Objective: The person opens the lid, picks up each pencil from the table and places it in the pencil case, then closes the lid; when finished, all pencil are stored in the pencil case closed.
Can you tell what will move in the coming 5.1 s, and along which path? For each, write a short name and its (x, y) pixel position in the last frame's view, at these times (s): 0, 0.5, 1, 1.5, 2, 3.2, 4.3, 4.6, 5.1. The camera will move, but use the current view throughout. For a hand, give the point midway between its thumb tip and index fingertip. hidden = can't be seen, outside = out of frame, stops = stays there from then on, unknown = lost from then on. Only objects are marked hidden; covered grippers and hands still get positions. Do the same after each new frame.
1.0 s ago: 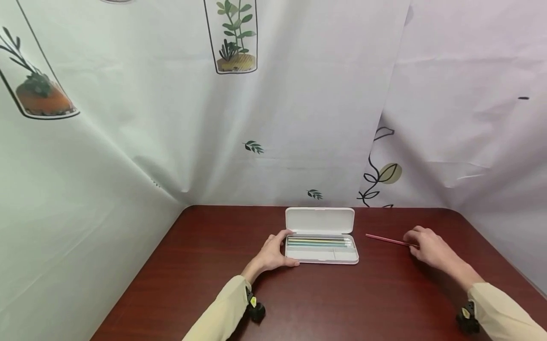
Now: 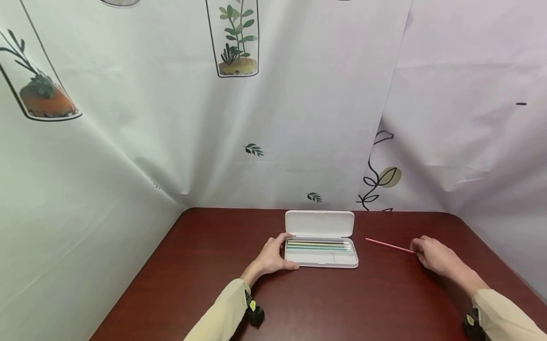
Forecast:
red pencil: (391, 245) (390, 244) (381, 242) (367, 242) (344, 241) (314, 243) stops
right hand: (416, 257) (414, 257) (406, 254) (390, 250) (364, 246) (334, 248) (344, 233) (352, 217) (348, 212)

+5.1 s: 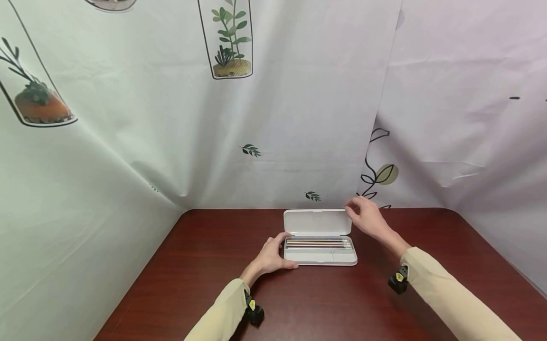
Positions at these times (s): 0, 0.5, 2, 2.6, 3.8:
white pencil case lid: (318, 222) (318, 223) (318, 228) (318, 233) (321, 238)
left hand: (291, 254) (291, 253) (288, 252) (284, 245) (294, 243)
right hand: (345, 210) (343, 212) (345, 226) (347, 233) (347, 242)

